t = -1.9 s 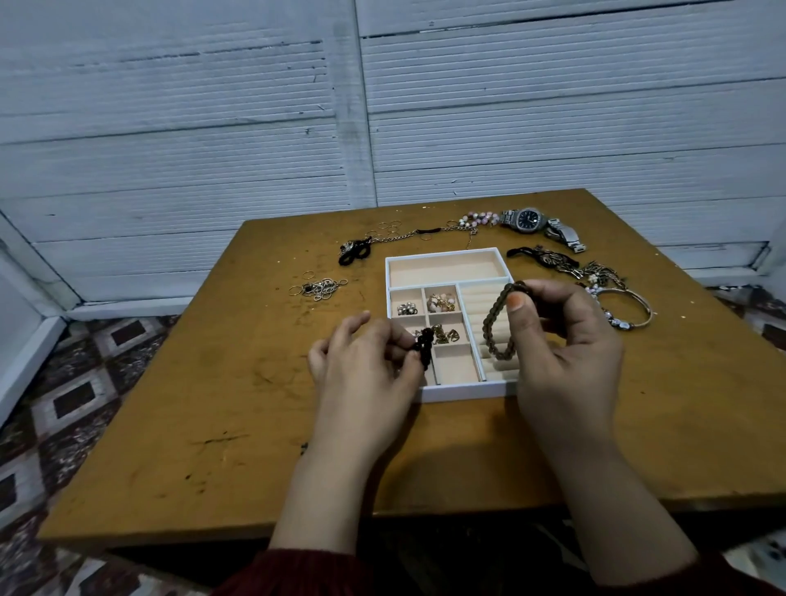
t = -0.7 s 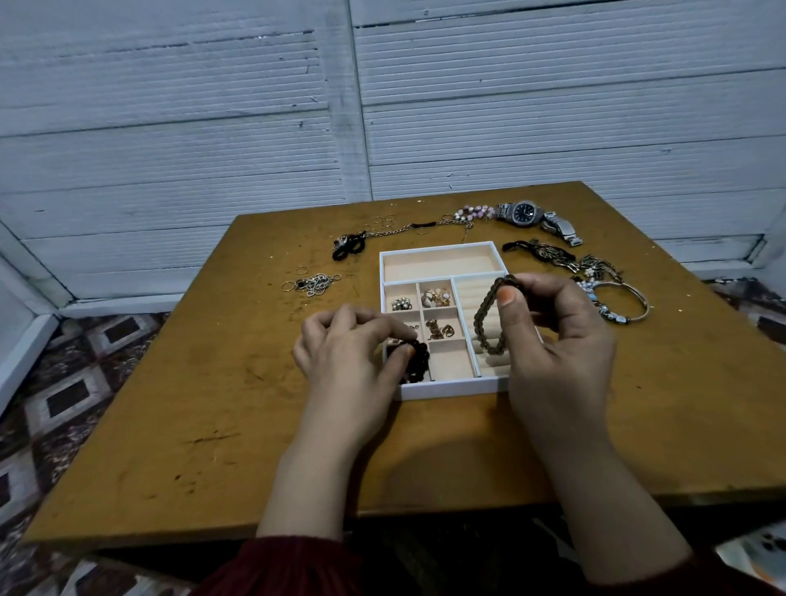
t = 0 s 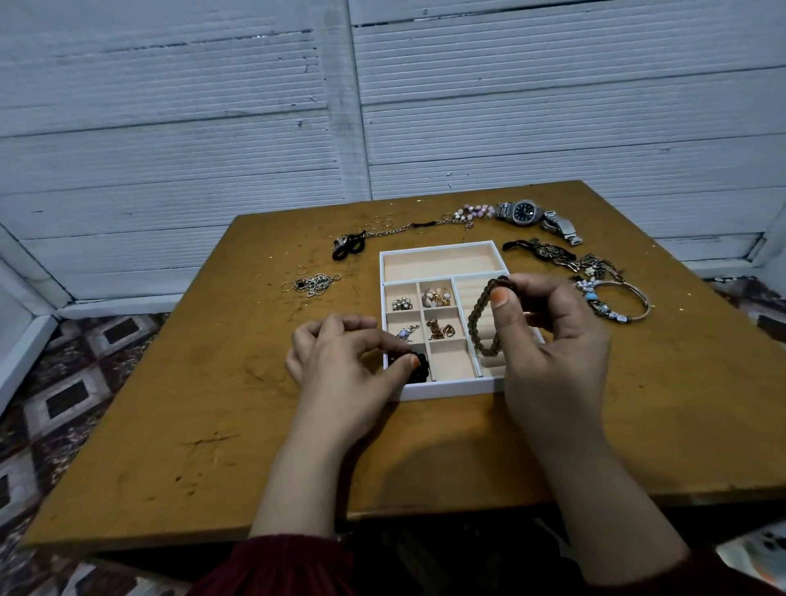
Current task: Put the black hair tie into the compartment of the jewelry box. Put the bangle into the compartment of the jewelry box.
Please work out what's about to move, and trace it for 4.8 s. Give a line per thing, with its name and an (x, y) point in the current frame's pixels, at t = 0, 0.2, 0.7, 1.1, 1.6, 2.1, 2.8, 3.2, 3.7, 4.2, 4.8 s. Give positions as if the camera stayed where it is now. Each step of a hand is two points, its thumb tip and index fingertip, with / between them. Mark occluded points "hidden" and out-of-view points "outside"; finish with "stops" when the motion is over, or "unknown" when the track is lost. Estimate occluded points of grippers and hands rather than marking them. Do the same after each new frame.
brown beaded bracelet: (486, 318) (480, 320) (468, 325) (446, 342) (443, 347) (442, 348) (444, 361) (446, 364) (453, 364) (453, 364) hidden
left hand: (418, 352)/(412, 350) (362, 321)/(358, 306) (363, 339)/(344, 305) (363, 339)/(344, 307) (364, 339)/(343, 306) (364, 340)/(344, 306) (363, 340)/(343, 306) (364, 339)/(344, 306) (361, 338)/(345, 312) (446, 295)/(446, 284) (563, 258)/(573, 246)
right hand: (499, 292)/(496, 280) (490, 295)/(486, 283) (474, 301)/(474, 294) (452, 319)/(449, 307) (437, 326)/(436, 315) (431, 346)/(446, 340) (439, 330)/(449, 321) (453, 339)/(452, 340) (451, 324)/(451, 325) (516, 301)/(512, 291) (609, 273)/(617, 272)

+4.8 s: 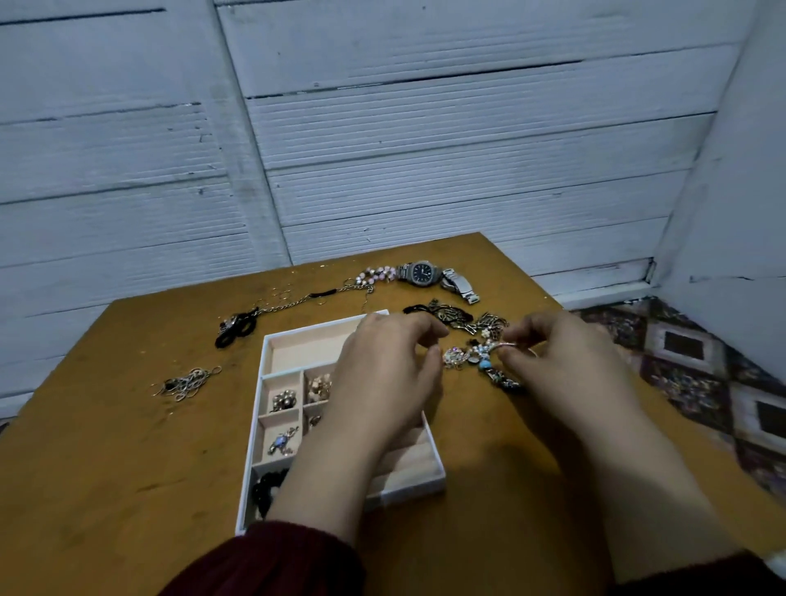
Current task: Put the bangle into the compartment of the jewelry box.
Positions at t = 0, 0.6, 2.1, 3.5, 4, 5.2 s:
silver bangle with blue charms: (504, 366) (506, 364) (538, 378) (545, 377) (525, 366) (373, 351)
pearl chain bracelet: (475, 351) (470, 352) (488, 343) (485, 298) (454, 297) (262, 347)
left hand: (440, 336)/(451, 320) (455, 325)/(461, 315) (480, 335)/(473, 323) (485, 259)/(488, 268) (448, 276)/(450, 271) (258, 334)/(237, 326)
right hand: (493, 343)/(500, 341) (496, 374)/(510, 371) (560, 359)/(548, 337) (558, 346)/(547, 345) (540, 334)/(529, 329) (399, 323)/(390, 316)

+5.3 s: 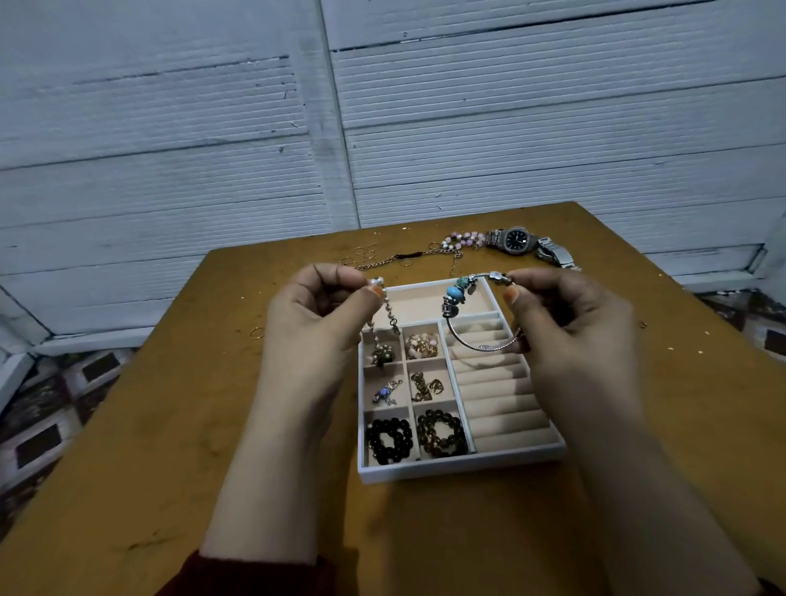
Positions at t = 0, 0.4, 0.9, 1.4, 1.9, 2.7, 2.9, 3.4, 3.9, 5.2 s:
silver bangle with blue charms: (481, 312) (461, 309) (459, 308) (460, 307) (459, 308) (420, 325) (403, 310) (387, 296) (392, 309) (403, 306)
pearl chain bracelet: (384, 305) (377, 318) (378, 357) (384, 383) (394, 387) (386, 392) stops
left hand: (384, 289)/(369, 280) (371, 298)/(359, 293) (378, 330)/(371, 325) (381, 367)/(378, 360) (408, 382)/(411, 368) (336, 355)/(331, 328) (344, 351)/(331, 323) stops
right hand: (512, 285)/(506, 275) (493, 284)/(486, 272) (489, 283)/(484, 270) (491, 282)/(485, 271) (490, 284)/(484, 273) (448, 299)/(438, 288) (428, 282)/(417, 271) (397, 269)/(390, 269) (400, 292)/(399, 288) (420, 290)/(411, 285)

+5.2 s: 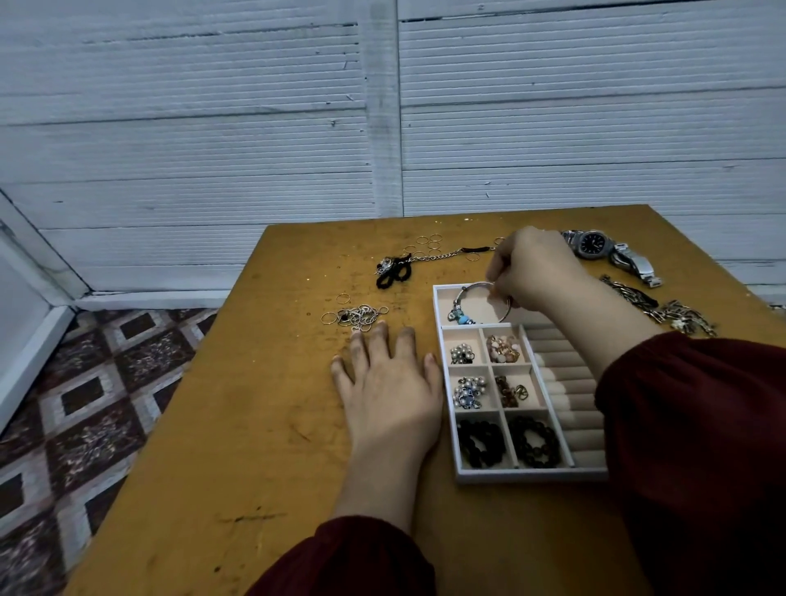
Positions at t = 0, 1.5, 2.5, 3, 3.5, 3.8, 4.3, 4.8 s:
silver bangle with blue charms: (479, 305) (450, 310) (448, 311) (460, 311) (460, 311) (460, 311) hidden hidden
left hand: (428, 347)/(407, 316) (427, 349)/(406, 315) (427, 349)/(407, 318) (427, 348)/(406, 317) (428, 348)/(406, 316) (427, 347)/(407, 315) (414, 349)/(412, 338) (311, 311)/(319, 298)
right hand: (499, 291)/(490, 284) (440, 319)/(478, 307) (441, 314)/(457, 308) (485, 313)/(495, 306) (485, 317)/(479, 308) (487, 308)/(481, 305) (446, 298)/(442, 301) (393, 303)/(382, 294)

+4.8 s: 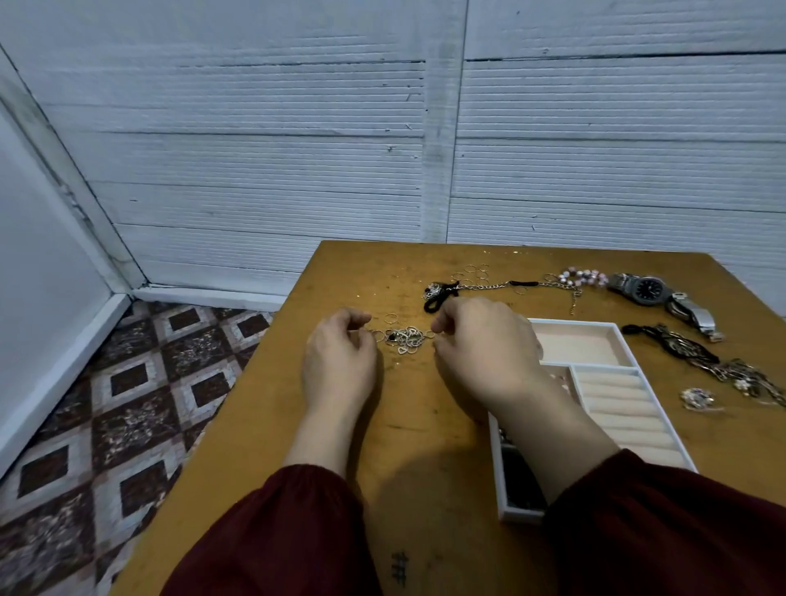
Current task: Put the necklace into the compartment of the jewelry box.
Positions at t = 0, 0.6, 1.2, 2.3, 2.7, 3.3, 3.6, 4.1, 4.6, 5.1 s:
thin silver necklace with pendant: (408, 339) (405, 337) (418, 344) (413, 343) (417, 312) (429, 261) (425, 267) (418, 294) (414, 321) (424, 322)
left hand: (364, 328)/(372, 316) (370, 329)/(377, 320) (368, 327)/(378, 319) (368, 327)/(376, 319) (367, 324)/(374, 317) (388, 330)/(392, 320) (388, 333)/(383, 326) (389, 327)/(393, 322) (421, 317)/(406, 301) (393, 314)/(394, 298)
right hand: (445, 329)/(434, 320) (415, 344)/(419, 337) (436, 337)/(438, 333) (425, 328)/(441, 326) (435, 264)/(443, 276) (451, 212)/(447, 214) (447, 215)/(443, 219) (435, 245)/(433, 263) (416, 294)/(417, 294) (457, 275)/(461, 266)

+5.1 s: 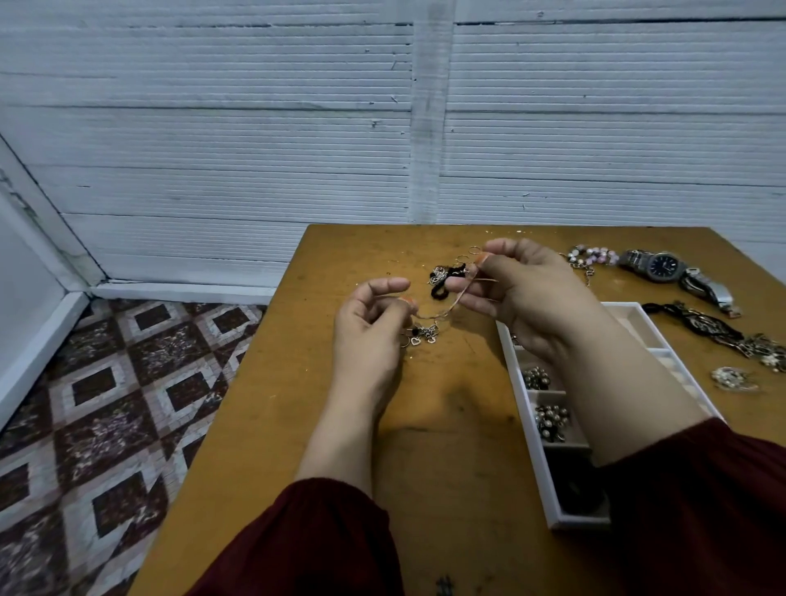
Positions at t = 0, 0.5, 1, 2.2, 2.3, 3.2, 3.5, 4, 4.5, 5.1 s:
thin silver necklace with pendant: (442, 311) (463, 304) (462, 297) (422, 330) (418, 329) (486, 263) (485, 265) (487, 275) (509, 294) (602, 294)
left hand: (406, 303)/(406, 285) (404, 310)/(412, 295) (389, 318)/(392, 295) (436, 292)/(428, 279) (434, 290)/(427, 278) (400, 324)/(403, 318) (408, 330)/(404, 327) (405, 337)/(399, 333) (401, 337)/(394, 344) (474, 358)/(482, 361)
right hand: (476, 257)/(483, 246) (510, 235)/(510, 217) (493, 225)/(495, 205) (415, 333)/(425, 334) (417, 334)/(429, 332) (497, 205)/(492, 203) (498, 205)/(494, 204) (498, 221)/(492, 220) (521, 234)/(521, 234) (648, 192)/(652, 186)

